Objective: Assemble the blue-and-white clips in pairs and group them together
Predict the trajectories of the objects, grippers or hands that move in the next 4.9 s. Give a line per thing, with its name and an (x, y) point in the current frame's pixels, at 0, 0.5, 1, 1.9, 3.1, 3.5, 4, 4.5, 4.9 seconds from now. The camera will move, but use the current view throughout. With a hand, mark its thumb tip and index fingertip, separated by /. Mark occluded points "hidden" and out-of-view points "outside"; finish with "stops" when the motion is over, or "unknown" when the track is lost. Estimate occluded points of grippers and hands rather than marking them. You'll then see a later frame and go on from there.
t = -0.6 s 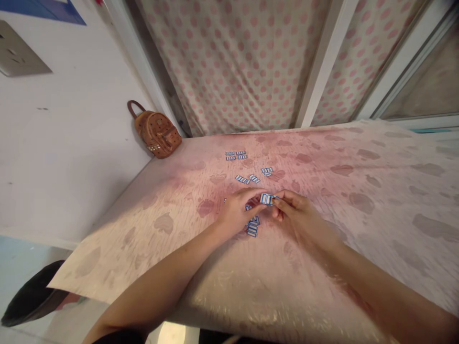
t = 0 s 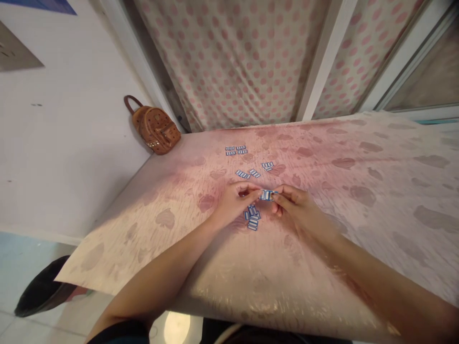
blue-and-white clip: (265, 195) (246, 177) (246, 179) (244, 177) (264, 195) (262, 193) (263, 193) (244, 177) (228, 166)
narrow blue-and-white clip: hidden hidden hidden hidden (270, 194) (268, 192) (268, 192) (288, 189) (288, 189)
blue-and-white clip: (253, 224) (253, 224) (253, 224) (266, 218) stops
left hand: (265, 193)/(265, 193) (242, 175)/(241, 179) (242, 178)/(243, 181) (238, 176)/(239, 179) (261, 193)/(261, 195) (259, 190)/(259, 193) (259, 190)/(259, 192) (240, 177)/(240, 179) (224, 167)/(223, 170)
right hand: (271, 193)/(275, 204) (257, 211)/(261, 211) (255, 212)/(257, 213) (271, 206)/(271, 208) (277, 195)/(275, 193) (278, 190)/(278, 194) (274, 196)/(278, 200) (296, 183)/(298, 180) (237, 227)/(223, 214)

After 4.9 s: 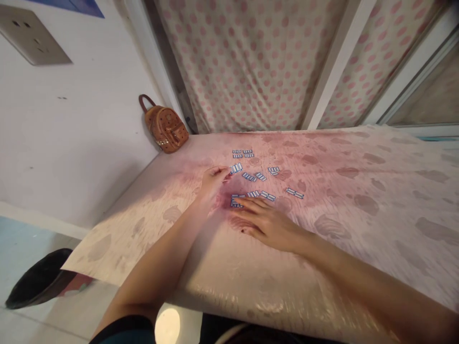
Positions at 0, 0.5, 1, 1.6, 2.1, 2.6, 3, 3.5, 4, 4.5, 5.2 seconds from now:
blue-and-white clip: (237, 168) (234, 166) (232, 171) (250, 179) (250, 183) (255, 190) (262, 194) (267, 194) (272, 195) stops
blue-and-white clip: (237, 202) (262, 197) (262, 196) hidden hidden hidden hidden hidden hidden hidden hidden
blue-and-white clip: (249, 177) (249, 177) (248, 177) (262, 198) (262, 198) (262, 198) hidden hidden hidden hidden hidden
blue-and-white clip: hidden hidden hidden hidden hidden (275, 205) (285, 192) (275, 195) stops
left hand: (233, 168)/(232, 171) (228, 167)/(229, 169) (229, 171)/(227, 173) (243, 177)/(244, 178) (243, 181)/(242, 184) (249, 187)/(248, 190) (256, 191)/(256, 194) (261, 190)/(262, 192) (267, 194)/(268, 194) stops
right hand: (244, 227)/(231, 214) (276, 205)/(269, 199) (253, 184)/(249, 176) (292, 192)/(284, 194) (287, 202)/(279, 198) (280, 202)/(274, 203) (285, 194)/(287, 199) (272, 198)/(281, 208) (276, 200)/(284, 213) (273, 201)/(281, 208) (278, 201)/(273, 192)

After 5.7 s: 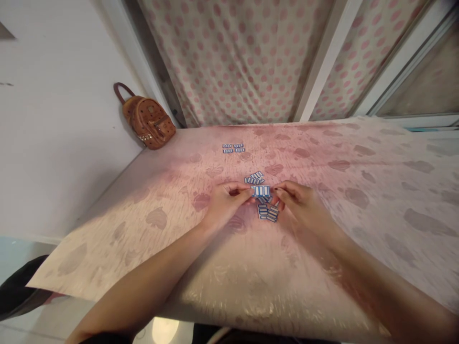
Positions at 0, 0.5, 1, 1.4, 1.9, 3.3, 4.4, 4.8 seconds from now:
blue-and-white clip: (260, 192) (253, 185) (256, 191) (258, 195) (261, 201) (264, 198) stops
blue-and-white clip: hidden (273, 210) (274, 197) (271, 193) (266, 198) hidden hidden hidden
left hand: (255, 190)/(255, 193) (247, 186)/(247, 188) (251, 190)/(252, 192) (254, 193)/(254, 195) (258, 198)/(259, 201) (259, 195)/(258, 198) stops
right hand: (277, 191)/(275, 199) (274, 213)/(276, 211) (274, 201)/(274, 201) (277, 196)/(270, 192) (273, 199)/(273, 206) (268, 205)/(261, 191) (273, 190)/(272, 202) (269, 195)/(271, 206)

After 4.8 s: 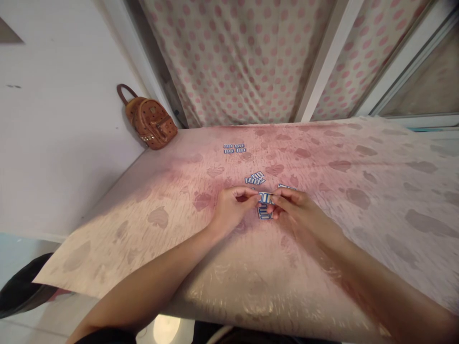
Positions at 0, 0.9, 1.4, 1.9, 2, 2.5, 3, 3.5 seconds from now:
blue-and-white clip: (265, 198) (254, 189) (254, 189) (255, 190) (256, 191) (259, 195) (267, 199) (268, 201)
blue-and-white clip: (264, 213) (264, 210) (265, 204) (269, 204) (271, 207) (274, 199) (273, 200) hidden
left hand: (262, 196)/(262, 199) (250, 188)/(250, 189) (250, 187)/(250, 189) (251, 188)/(250, 190) (251, 189)/(250, 191) (256, 192)/(256, 192) (266, 197)/(265, 200) (267, 199)/(266, 201)
right hand: (269, 194)/(271, 206) (271, 215)/(276, 215) (274, 207)/(269, 207) (276, 199)/(282, 205) (275, 199)/(283, 207) (278, 193)/(277, 194) (277, 196)/(275, 194) (276, 196)/(273, 195)

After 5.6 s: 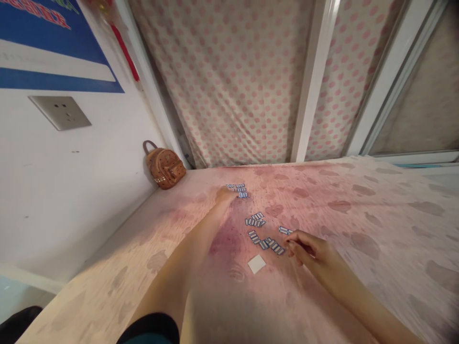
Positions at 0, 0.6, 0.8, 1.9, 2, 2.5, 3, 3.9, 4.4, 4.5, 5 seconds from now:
blue-and-white clip: (258, 218) (258, 218) (258, 218) (258, 218) (258, 218) (258, 220) (257, 224) (266, 231) (266, 236) (266, 236) (265, 232)
blue-and-white clip: hidden hidden hidden (281, 213) (286, 213) (288, 216) (283, 222) (272, 229) (270, 237) (270, 236) (276, 231)
right hand: (288, 241)/(291, 256) (289, 241)/(291, 255) (290, 238)/(292, 251) (279, 215)/(284, 220) (284, 215)/(290, 220) (290, 216)/(292, 222) (286, 220)/(289, 228) (279, 229)/(279, 237) (275, 232)/(271, 231) (272, 236)/(269, 234) (281, 230)/(278, 232)

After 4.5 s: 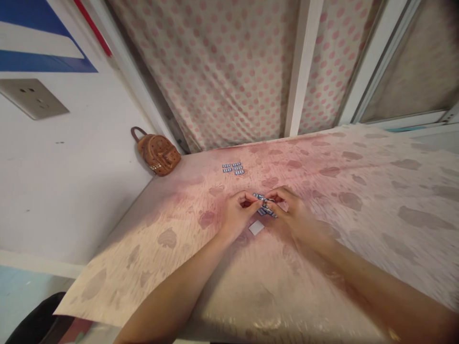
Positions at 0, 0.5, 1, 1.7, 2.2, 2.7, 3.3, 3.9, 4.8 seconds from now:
blue-and-white clip: (263, 203) (262, 199) (263, 197) (268, 198) (267, 201) (267, 201) (262, 197) (255, 196) (256, 199)
blue-and-white clip: (273, 213) (273, 213) (273, 213) (273, 213) (273, 213) (273, 213) (273, 213) (272, 198) (274, 202)
left hand: (263, 201)/(259, 204) (259, 198)/(255, 199) (259, 198)/(260, 199) (264, 201)/(265, 202) (265, 202)/(265, 203) (263, 200)/(263, 203) (256, 195)/(257, 199) (249, 194)/(251, 198) (250, 198)/(253, 200)
right hand: (269, 202)/(266, 201) (277, 195)/(274, 198) (271, 198)/(277, 204) (269, 202)/(273, 206) (270, 197)/(270, 202) (269, 198)/(270, 204) (272, 197)/(273, 203) (278, 206)/(278, 210) (283, 204)/(285, 207)

